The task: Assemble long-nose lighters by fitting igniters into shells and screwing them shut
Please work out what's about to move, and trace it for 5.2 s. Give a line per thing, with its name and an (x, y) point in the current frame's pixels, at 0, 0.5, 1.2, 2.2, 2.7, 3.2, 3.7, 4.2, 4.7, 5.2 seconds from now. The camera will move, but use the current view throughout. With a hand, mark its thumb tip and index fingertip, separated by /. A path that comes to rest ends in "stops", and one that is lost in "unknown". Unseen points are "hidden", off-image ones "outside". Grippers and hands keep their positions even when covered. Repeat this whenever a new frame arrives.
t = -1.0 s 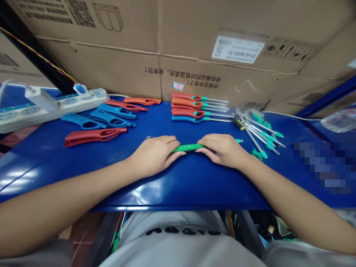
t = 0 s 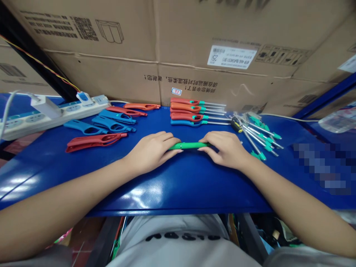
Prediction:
green long-nose lighter: (192, 145) (192, 141) (191, 149) (189, 150) (190, 151) (192, 148) (192, 152) (191, 145) (187, 144) (184, 140)
left hand: (182, 152)/(180, 145) (180, 149)/(178, 141) (180, 141)/(182, 160) (185, 144)/(182, 160) (185, 160)/(185, 153) (183, 157)/(184, 148) (185, 162)/(181, 156) (180, 154)/(179, 147) (178, 152)/(173, 149) (174, 147)/(172, 143)
right hand: (199, 149)/(200, 146) (201, 146)/(202, 143) (206, 143)/(205, 146) (197, 152)/(195, 149) (198, 153)/(196, 149) (207, 147)/(204, 147) (200, 152)/(196, 149) (204, 145)/(204, 146) (204, 145)/(200, 136) (213, 139)/(213, 138)

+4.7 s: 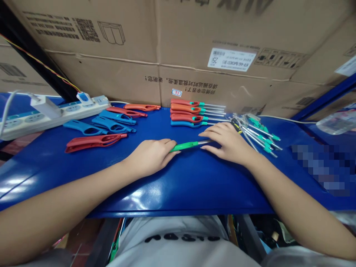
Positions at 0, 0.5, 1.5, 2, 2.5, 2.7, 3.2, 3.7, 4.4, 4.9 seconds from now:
green long-nose lighter: (187, 145) (184, 141) (187, 149) (188, 153) (188, 154) (188, 155) (192, 151) (194, 149) (199, 149) (201, 150)
black and yellow screwdriver: (236, 126) (236, 126) (236, 126) (236, 126) (236, 126) (236, 126) (236, 126) (236, 126) (239, 124) (268, 109)
left hand: (178, 152)/(173, 150) (174, 148)/(172, 144) (179, 155)/(179, 151) (179, 159)/(178, 156) (179, 160)/(177, 158) (179, 160)/(178, 157) (182, 158)/(185, 145) (178, 155)/(180, 145) (178, 154)/(183, 145) (178, 155)/(184, 148)
right hand: (203, 146)/(200, 137) (213, 140)/(213, 139) (199, 151)/(198, 148) (198, 152)/(197, 151) (197, 154)/(198, 155) (197, 155)/(198, 156) (204, 149)/(205, 148) (209, 150)/(216, 148) (232, 130)/(235, 124) (258, 106)/(257, 105)

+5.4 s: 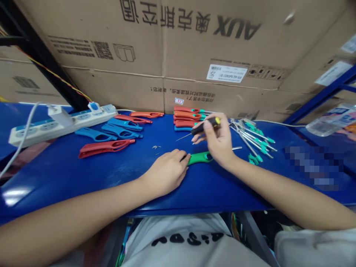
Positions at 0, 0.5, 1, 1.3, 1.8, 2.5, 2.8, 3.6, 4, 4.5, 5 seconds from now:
green long-nose lighter: (201, 157) (193, 160) (193, 161) (193, 161) (204, 159) stops
black and yellow screwdriver: (202, 128) (180, 136) (177, 137) (177, 137) (205, 126) (215, 131) (213, 131) (212, 131) (215, 132) (209, 133) (210, 129)
small metal screw: hidden hidden hidden hidden (176, 143) (188, 148) (188, 149) (188, 151) (193, 156) hidden hidden
left hand: (187, 167)/(189, 159) (184, 169)/(189, 160) (183, 168)/(187, 163) (184, 168)/(188, 163) (190, 167)/(196, 157) (189, 150)/(189, 151) (189, 150)/(190, 150) (188, 153)/(189, 154) (192, 161)/(191, 162) (194, 165)/(193, 167) (192, 165)/(194, 152)
right hand: (205, 121)/(206, 119) (179, 130)/(185, 131) (174, 133)/(180, 134) (174, 133)/(180, 133) (211, 115)/(215, 118) (218, 122)/(222, 124) (216, 122)/(220, 124) (212, 121)/(218, 123) (204, 135)/(221, 117) (200, 148)/(204, 116) (200, 139)/(210, 113)

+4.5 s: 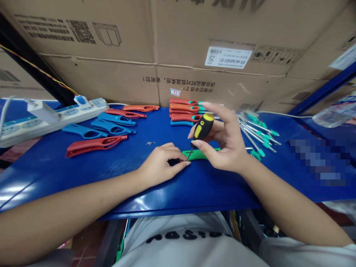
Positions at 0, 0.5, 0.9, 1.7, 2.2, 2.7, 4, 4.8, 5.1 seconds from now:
black and yellow screwdriver: (202, 128) (205, 123) (203, 124) (198, 129) (195, 130) (194, 129) (193, 131) (200, 131) (196, 128)
left hand: (190, 163)/(189, 164) (189, 163)/(191, 149) (188, 161)/(191, 151) (188, 162)/(193, 152) stops
right hand: (195, 145)/(199, 107) (196, 135)/(206, 103) (193, 137)/(204, 106) (192, 144)/(196, 112) (190, 146)/(190, 111) (186, 142)/(186, 112) (195, 130)/(185, 114) (191, 130)/(190, 114) (192, 132)/(186, 114)

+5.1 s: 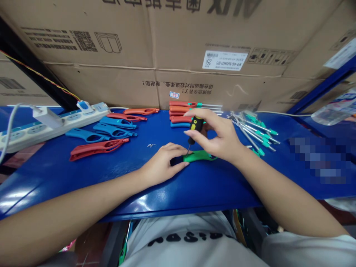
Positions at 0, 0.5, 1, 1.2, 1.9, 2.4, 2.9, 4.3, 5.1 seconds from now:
black and yellow screwdriver: (195, 130) (191, 133) (194, 133) (194, 133) (198, 138) (197, 138) (194, 134) (192, 133) (193, 136)
right hand: (191, 133)/(185, 117) (192, 133)/(178, 121) (189, 136)/(183, 121) (199, 130)/(182, 115) (191, 137)/(185, 125) (195, 132)/(188, 123) (198, 133)/(184, 119) (197, 127)/(182, 117) (194, 134)/(185, 128)

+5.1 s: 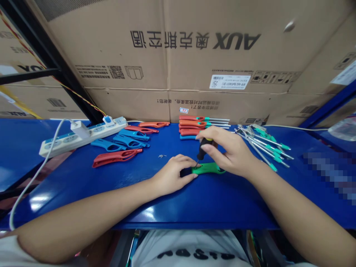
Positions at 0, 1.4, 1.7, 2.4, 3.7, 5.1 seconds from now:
black and yellow screwdriver: (203, 149) (201, 150) (201, 150) (202, 146) (203, 147) (254, 123)
right hand: (203, 147)/(196, 141) (200, 148)/(193, 143) (204, 146)/(192, 138) (205, 143)/(191, 135) (194, 152)/(196, 141) (248, 120)/(257, 115)

